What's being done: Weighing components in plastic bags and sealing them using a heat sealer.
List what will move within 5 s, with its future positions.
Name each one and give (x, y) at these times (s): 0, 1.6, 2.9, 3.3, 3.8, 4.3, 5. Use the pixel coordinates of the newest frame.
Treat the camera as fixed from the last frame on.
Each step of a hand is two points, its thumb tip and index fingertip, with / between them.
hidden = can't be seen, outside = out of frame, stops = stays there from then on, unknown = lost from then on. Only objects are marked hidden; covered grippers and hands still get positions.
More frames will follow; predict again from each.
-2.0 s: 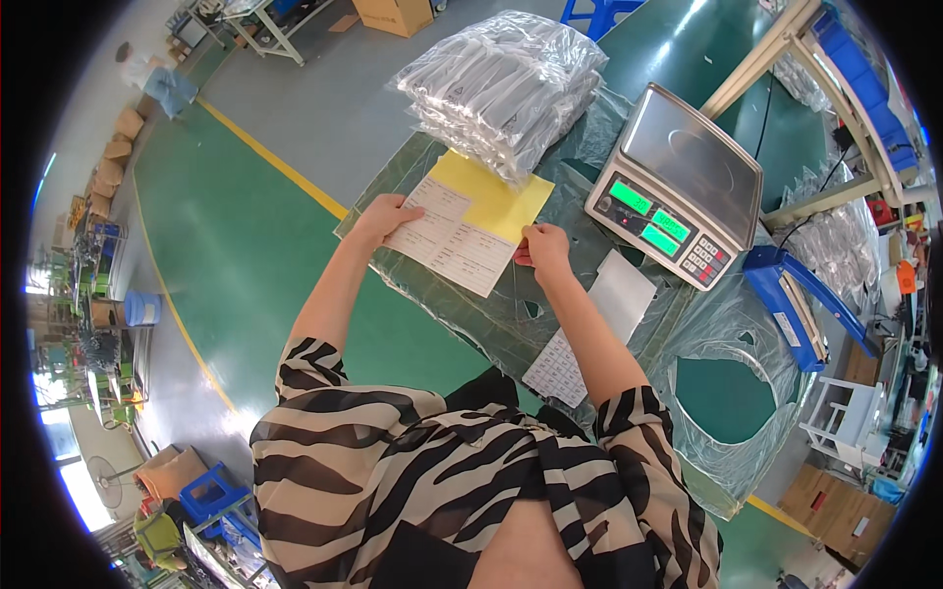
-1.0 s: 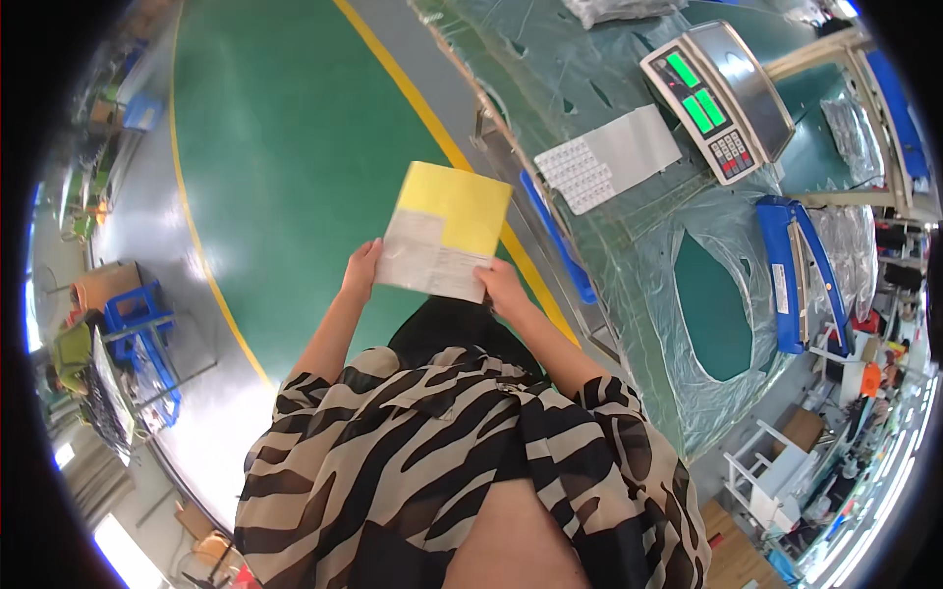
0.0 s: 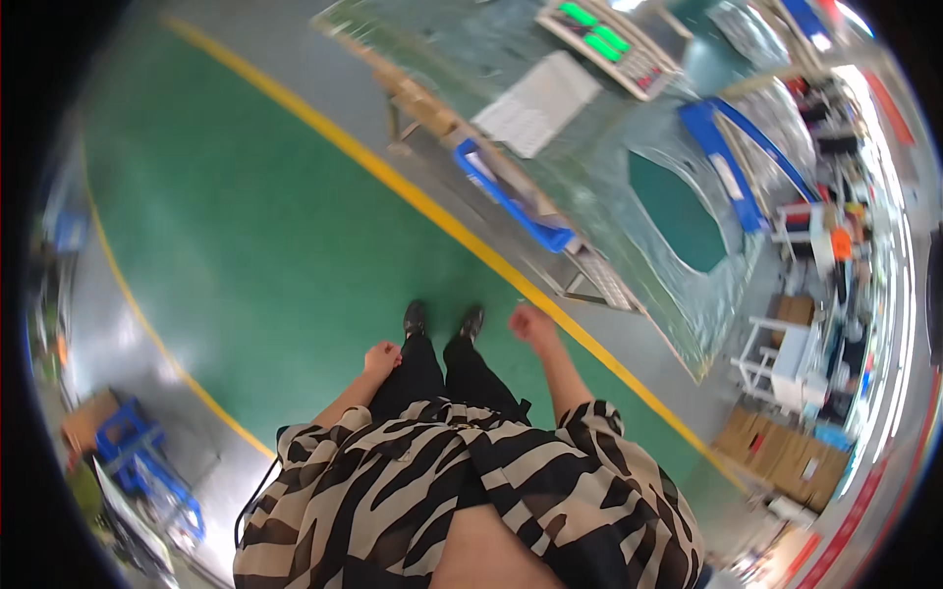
clear plastic bag of grey components: hidden (741, 28) (741, 28) (741, 28) (741, 28) (736, 40) (725, 44)
stack of clear bags of grey components: hidden (757, 48) (757, 48) (757, 48) (757, 48) (737, 46) (727, 51)
left hand: (399, 345)/(399, 351) (753, 351)/(748, 346) (787, 164)/(783, 164) (778, 126)/(773, 127) (755, 78)/(749, 80) (741, 62)/(734, 61) (737, 64)/(732, 64)
right hand: (525, 311)/(520, 320) (719, 389)/(717, 387) (766, 153)/(764, 154) (761, 99)/(762, 100) (747, 67)/(743, 67) (729, 64)/(722, 60) (704, 81)/(703, 77)

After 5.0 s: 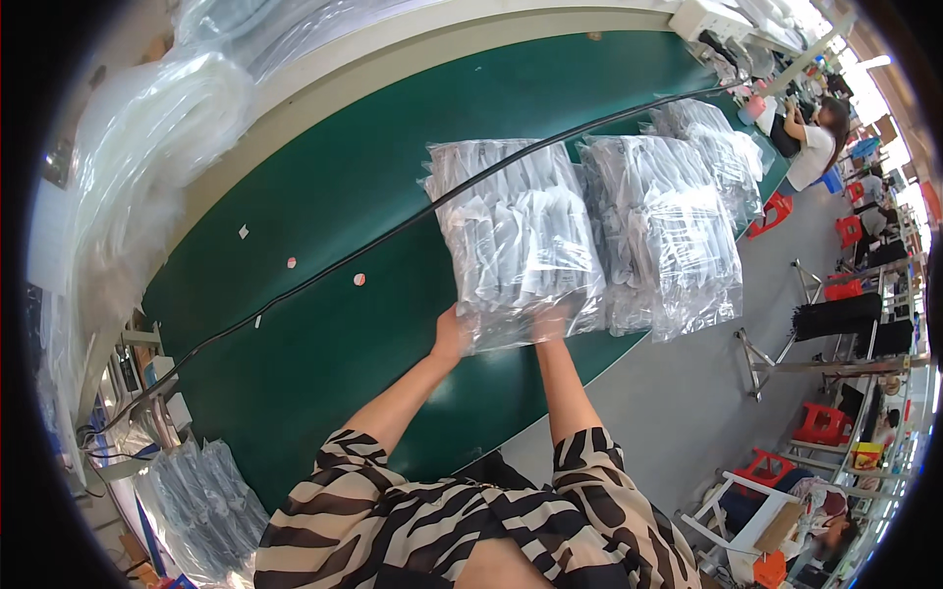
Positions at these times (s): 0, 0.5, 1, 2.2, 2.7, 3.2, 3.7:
clear plastic bag of grey components: (516, 239) (500, 291) (506, 377) (502, 376) (484, 405) (499, 430) (474, 504)
stack of clear bags of grey components: (513, 258) (495, 308) (495, 387) (494, 385) (488, 414) (505, 434) (486, 512)
left hand: (480, 312)/(477, 309) (471, 378)/(473, 380) (512, 452)/(514, 442) (399, 315)/(419, 324) (370, 418)/(406, 406) (428, 502)/(439, 466) (454, 562)/(448, 521)
right hand: (523, 306)/(537, 292) (542, 334)/(540, 322) (564, 388)/(562, 374) (575, 388)/(563, 379) (575, 372)/(562, 372) (605, 318)/(592, 326) (480, 407)/(476, 403)

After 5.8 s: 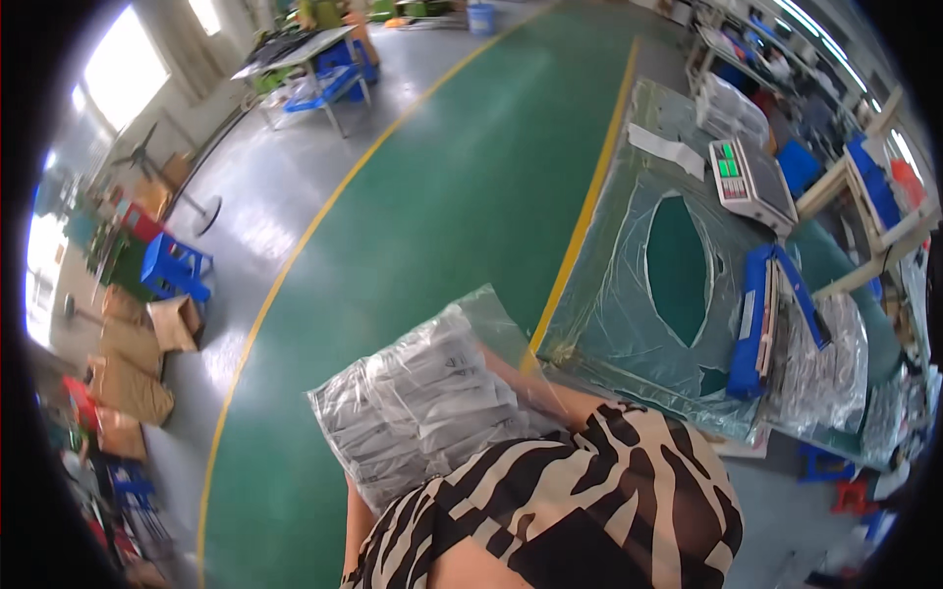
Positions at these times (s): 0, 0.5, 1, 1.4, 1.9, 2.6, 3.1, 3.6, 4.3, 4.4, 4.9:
clear plastic bag of grey components: (423, 405) (437, 266) (551, 224) (620, 198) (649, 158) (659, 133) (666, 120) (662, 120) (674, 100) (674, 101) (677, 93)
stack of clear bags of grey components: (423, 415) (429, 260) (545, 207) (619, 170) (651, 135) (664, 110) (666, 98) (669, 109) stops
right hand: (459, 356)/(447, 353) (475, 251)/(479, 244) (553, 251)/(569, 249) (600, 244)/(622, 249) (629, 181)/(649, 198) (678, 135)/(676, 138) (688, 128)/(680, 122) (673, 165)/(669, 174) (692, 127)/(685, 129) (693, 129)/(684, 127) (703, 101)/(690, 100)

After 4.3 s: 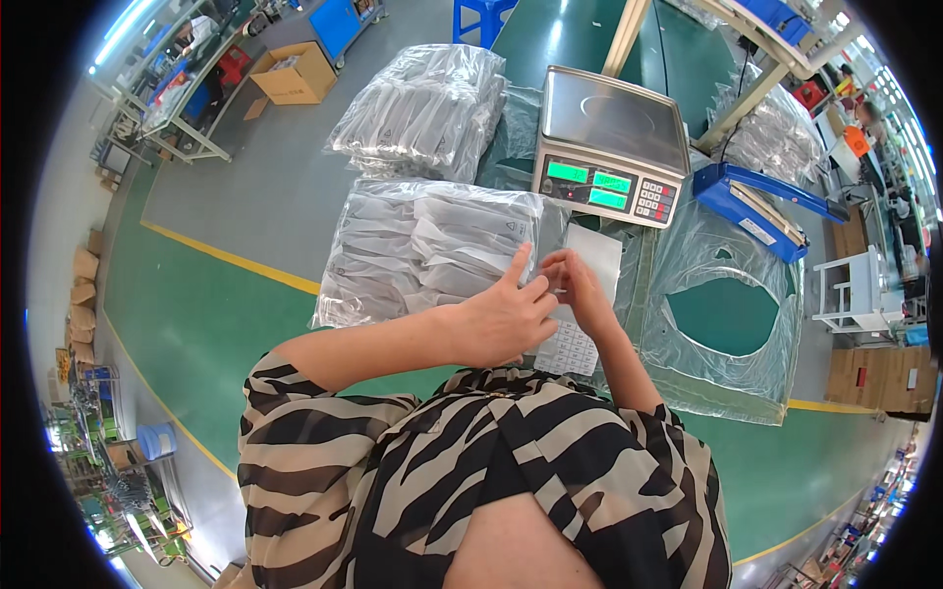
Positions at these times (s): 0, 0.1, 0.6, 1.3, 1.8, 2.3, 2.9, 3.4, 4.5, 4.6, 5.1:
clear plastic bag of grey components: (430, 253) (433, 254) (452, 257) (432, 197) (597, 74) (621, 96) (600, 114) (610, 108) stops
left hand: (519, 351)/(530, 326) (524, 353)/(536, 328) (390, 261)/(372, 225) (321, 228)/(384, 216) (492, 48)/(513, 66) (574, 50)/(570, 68) (557, 71)/(528, 80) (502, 81)/(489, 104) unknown
right hand: (570, 253)/(553, 263) (565, 249)/(544, 263) (542, 220)/(542, 254) outside outside/(774, 41) (719, 74)/(726, 95) (695, 100)/(694, 120) (710, 109)/(682, 125) (712, 115)/(690, 133) (705, 118)/(687, 135) (683, 88)/(682, 104)

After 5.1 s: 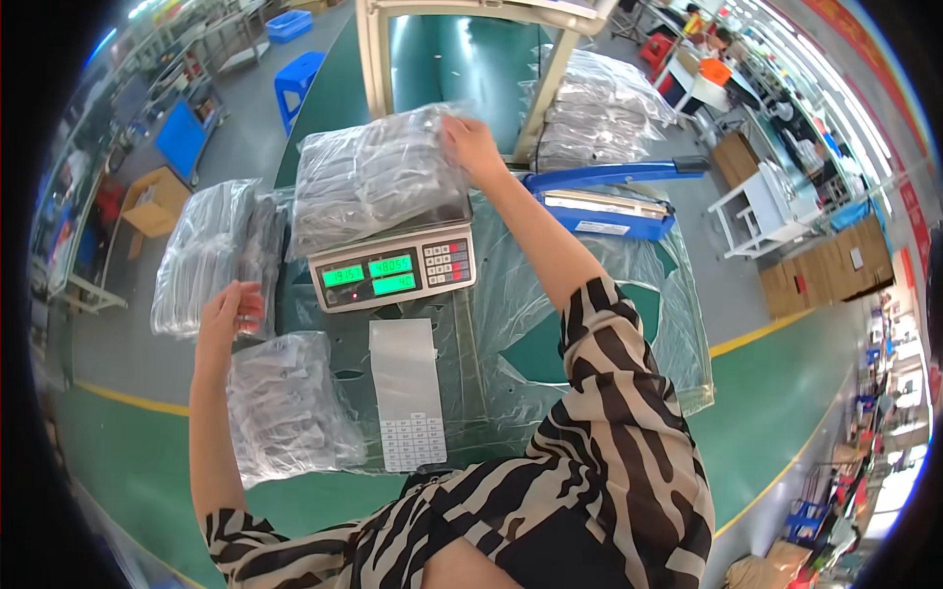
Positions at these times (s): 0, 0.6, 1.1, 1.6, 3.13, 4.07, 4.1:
clear plastic bag of grey components: (376, 177) (371, 92) (616, 304) (653, 340) (680, 351) (666, 329) (665, 329)
left hand: (233, 284)/(256, 289) (199, 306)/(224, 297) (638, 336)/(661, 242) (654, 335)/(664, 318) (650, 341)/(655, 334) (685, 345)/(653, 281) (678, 342)/(650, 287)
right hand: (443, 119)/(447, 139) outside (646, 231)/(647, 240) (715, 335)/(719, 324) (764, 319)/(770, 281) (734, 320)/(721, 313) (734, 320)/(721, 313)

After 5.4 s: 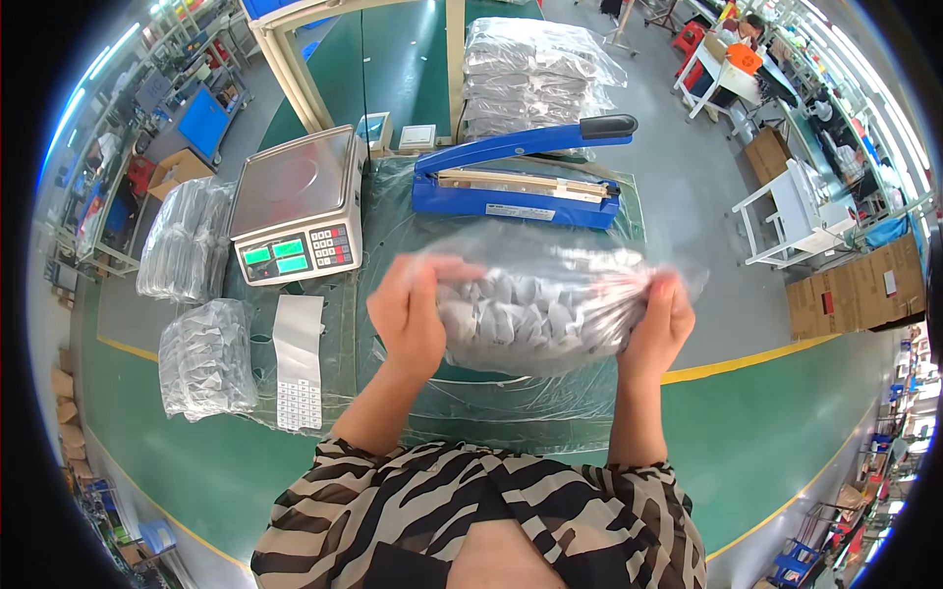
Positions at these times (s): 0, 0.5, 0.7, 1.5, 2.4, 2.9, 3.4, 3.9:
clear plastic bag of grey components: (533, 306) (519, 268) (522, 265) (519, 260) (522, 262) stops
left hand: (422, 263)/(452, 261) (462, 172)/(475, 180) (465, 176)/(479, 182) (455, 169)/(464, 173) (533, 176)/(532, 174) (520, 208)/(517, 176) (501, 239)/(479, 229) (500, 235)/(481, 229)
right hand: (666, 276)/(627, 286) (589, 178)/(571, 192) (579, 175)/(567, 192) (567, 172)/(573, 178) (566, 177)/(576, 183) (564, 181)/(577, 183) (566, 178)/(579, 180) (569, 179)/(573, 173)

